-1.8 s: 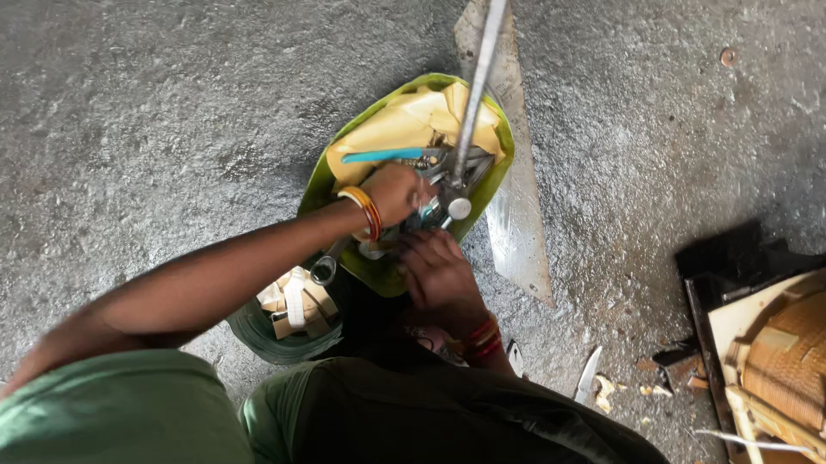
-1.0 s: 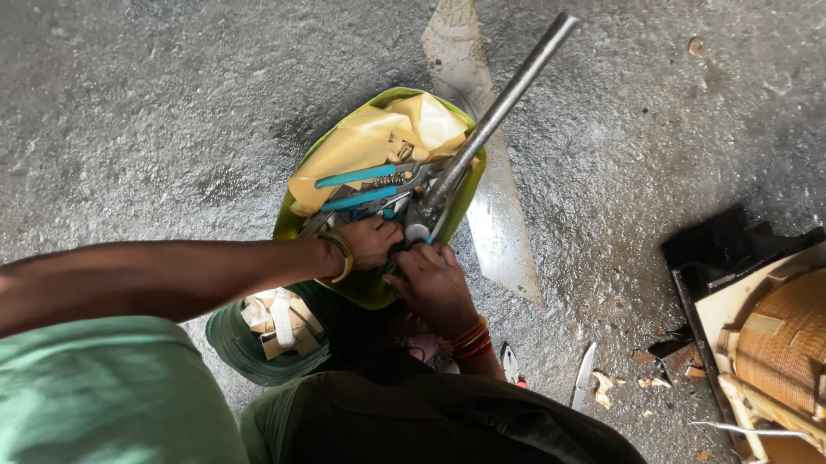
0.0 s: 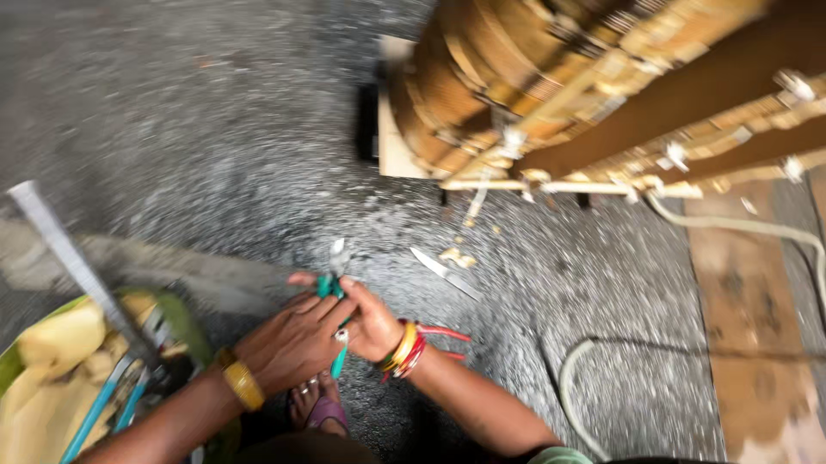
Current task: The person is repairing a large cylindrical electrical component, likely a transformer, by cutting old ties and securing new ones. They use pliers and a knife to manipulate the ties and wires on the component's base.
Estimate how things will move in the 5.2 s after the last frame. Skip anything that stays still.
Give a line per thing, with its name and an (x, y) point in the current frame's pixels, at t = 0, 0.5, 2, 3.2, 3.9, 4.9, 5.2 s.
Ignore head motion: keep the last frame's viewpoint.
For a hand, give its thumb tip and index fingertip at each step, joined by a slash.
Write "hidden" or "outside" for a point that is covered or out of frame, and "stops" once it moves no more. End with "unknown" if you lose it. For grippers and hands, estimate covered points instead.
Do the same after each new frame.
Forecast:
teal-handled cutting pliers: (333, 291) (527, 262) (514, 198) (504, 164) (518, 149) (505, 183) (492, 192)
left hand: (339, 351)/(343, 335) (517, 197)/(504, 171) (510, 172)/(504, 184) (514, 173)/(501, 157) (534, 161)/(520, 133) (535, 190)/(521, 171) (515, 197)/(507, 176)
right hand: (344, 280)/(303, 285) (518, 262)/(506, 259) (505, 211)/(500, 200) (503, 188)/(492, 180) (511, 170)/(498, 163) (497, 199)/(485, 192) (484, 207)/(474, 200)

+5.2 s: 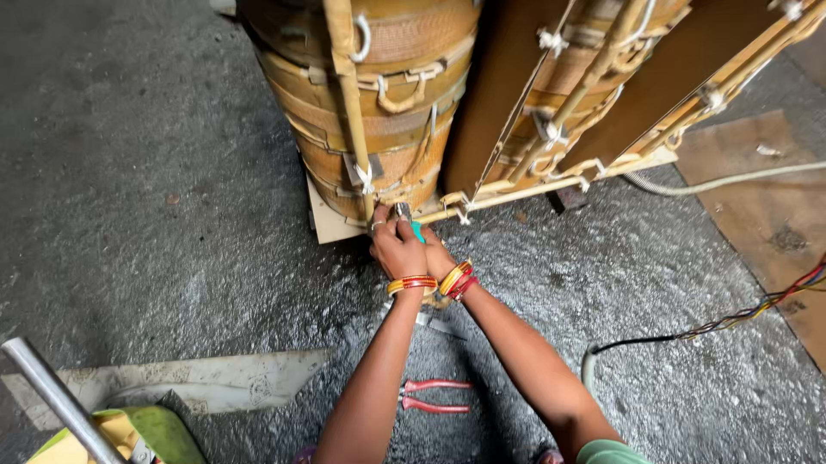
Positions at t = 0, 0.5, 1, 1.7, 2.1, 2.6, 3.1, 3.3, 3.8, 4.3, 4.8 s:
teal-handled cutting pliers: (410, 224) (436, 252) (436, 259) (435, 264) (433, 267) (436, 267) (445, 264) (457, 255) (462, 241) (442, 281) (428, 280)
short white sleeved wire: hidden (403, 236) (400, 241) (400, 246) (392, 252) (392, 245) (342, 242) (368, 253) (408, 223) (348, 241) (323, 231)
left hand: (403, 223)/(388, 208) (400, 236)/(397, 220) (399, 236)/(399, 222) (398, 240)/(400, 232) (382, 235)/(384, 235) (386, 236)/(388, 234) (340, 235)/(341, 237) (364, 246)/(369, 244) (424, 220)/(429, 225) (355, 231)/(371, 235) (331, 228)/(337, 228)
right hand: (408, 241)/(400, 239) (417, 258)/(420, 258) (418, 264)/(418, 263) (416, 272)/(416, 274) (413, 275)/(414, 278) (417, 274)/(417, 277) (429, 273)/(435, 269) (449, 259)/(461, 254) (448, 246)/(450, 253) (436, 294)/(448, 289) (432, 293)/(441, 278)

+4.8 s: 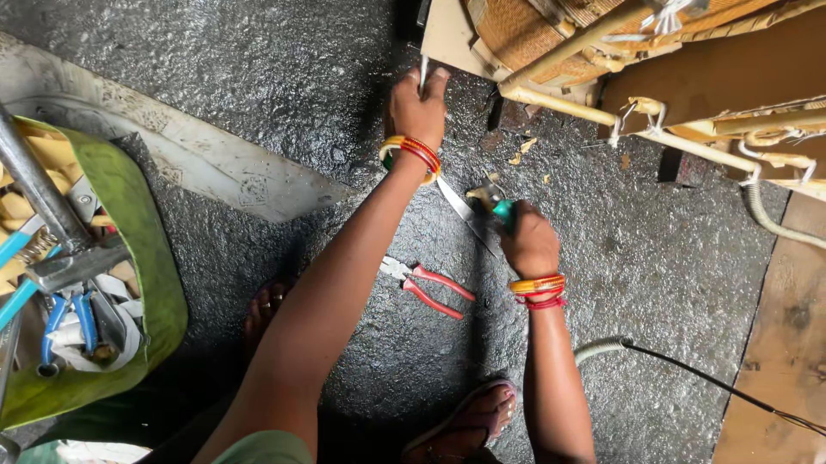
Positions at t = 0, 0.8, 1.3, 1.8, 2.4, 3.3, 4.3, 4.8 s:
teal-handled cutting pliers: (501, 209) (510, 185) stops
knife with dark handle: (465, 214) (451, 199) (411, 155) outside outside outside outside outside
left hand: (438, 76)/(441, 80) (280, 426)/(332, 412) (209, 153)/(247, 128) (339, 24)/(360, 28) outside outside outside outside
right hand: (495, 225)/(515, 215) (484, 238)/(491, 202) (446, 206)/(443, 186) (325, 81)/(334, 62) (370, 150)/(372, 142) (371, 161)/(370, 154) (383, 173)/(383, 168) (373, 164)/(374, 162)

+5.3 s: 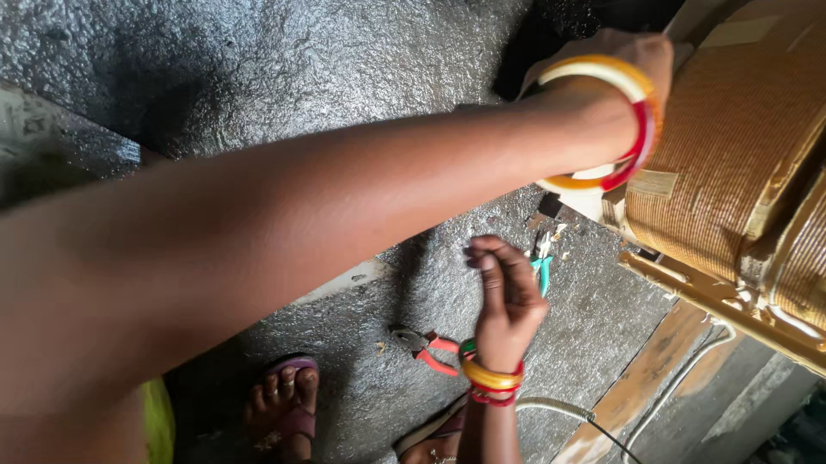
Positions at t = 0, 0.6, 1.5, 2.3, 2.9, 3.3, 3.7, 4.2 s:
knife with dark handle: (508, 198) (483, 272) (576, 239) (531, 242) (588, 199) (550, 253) (520, 264) (535, 301)
left hand: (631, 104)/(618, 102) (576, 152)/(574, 146) (556, 123)/(547, 122) (561, 127)/(556, 122) (563, 125)/(559, 122) (571, 135)/(570, 128) (577, 173)/(551, 176) (569, 136)/(574, 126)
right hand: (486, 255)/(482, 240) (508, 225)/(539, 198) (575, 205)/(579, 192) (543, 197)/(535, 188) (578, 161)/(581, 145) (563, 201)/(559, 187) (531, 209)/(550, 186) (547, 230)/(555, 221)

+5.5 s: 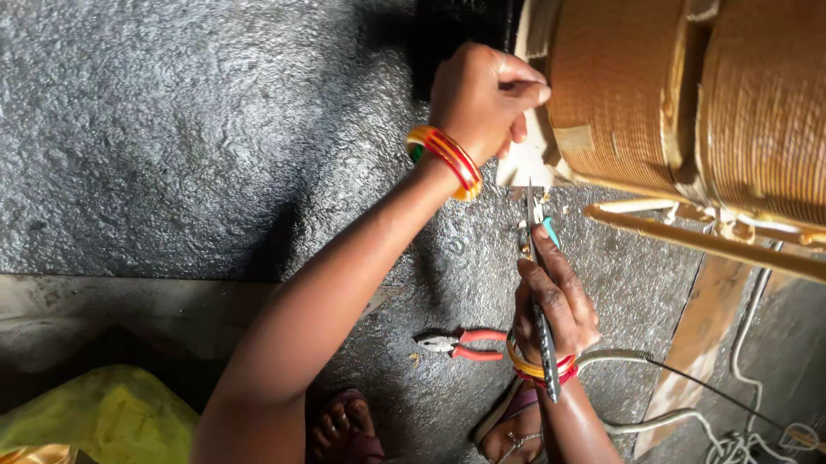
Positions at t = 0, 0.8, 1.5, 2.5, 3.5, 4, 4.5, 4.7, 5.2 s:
knife with dark handle: (539, 296) (542, 345) (536, 399) (607, 327) (563, 383) (557, 375) (552, 368) (553, 362) (565, 356)
green plastic tub of tools: (97, 419) (97, 419) (97, 419) outside (125, 365) stops
left hand: (548, 87)/(545, 91) (536, 87)/(528, 89) (310, 270)/(307, 268) (213, 459)/(199, 444) (580, 138)/(574, 97) unknown
right hand: (533, 270)/(525, 260) (523, 297)/(525, 295) (542, 402)/(521, 379) (569, 326)/(562, 320) (549, 387)/(542, 365) (561, 407)/(548, 399) (568, 389)/(555, 377) (571, 383)/(558, 373) (583, 370)/(568, 365)

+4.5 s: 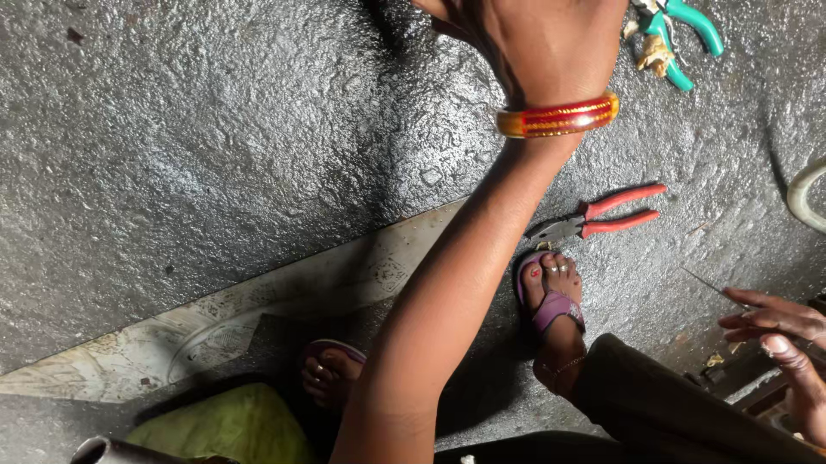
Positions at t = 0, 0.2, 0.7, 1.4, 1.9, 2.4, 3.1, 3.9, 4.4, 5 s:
knife with dark handle: (736, 300) (733, 294) (745, 294) (806, 305) (822, 311) (825, 319) outside outside outside (758, 295)
right hand: (767, 332)/(746, 312) (770, 326)/(748, 308) (782, 318)/(754, 306) (781, 307)/(753, 295) (782, 310)/(760, 305) (782, 316)/(761, 312) (797, 316)/(774, 312) (784, 302)/(762, 299) (770, 299)/(749, 290) (701, 257)/(683, 235)

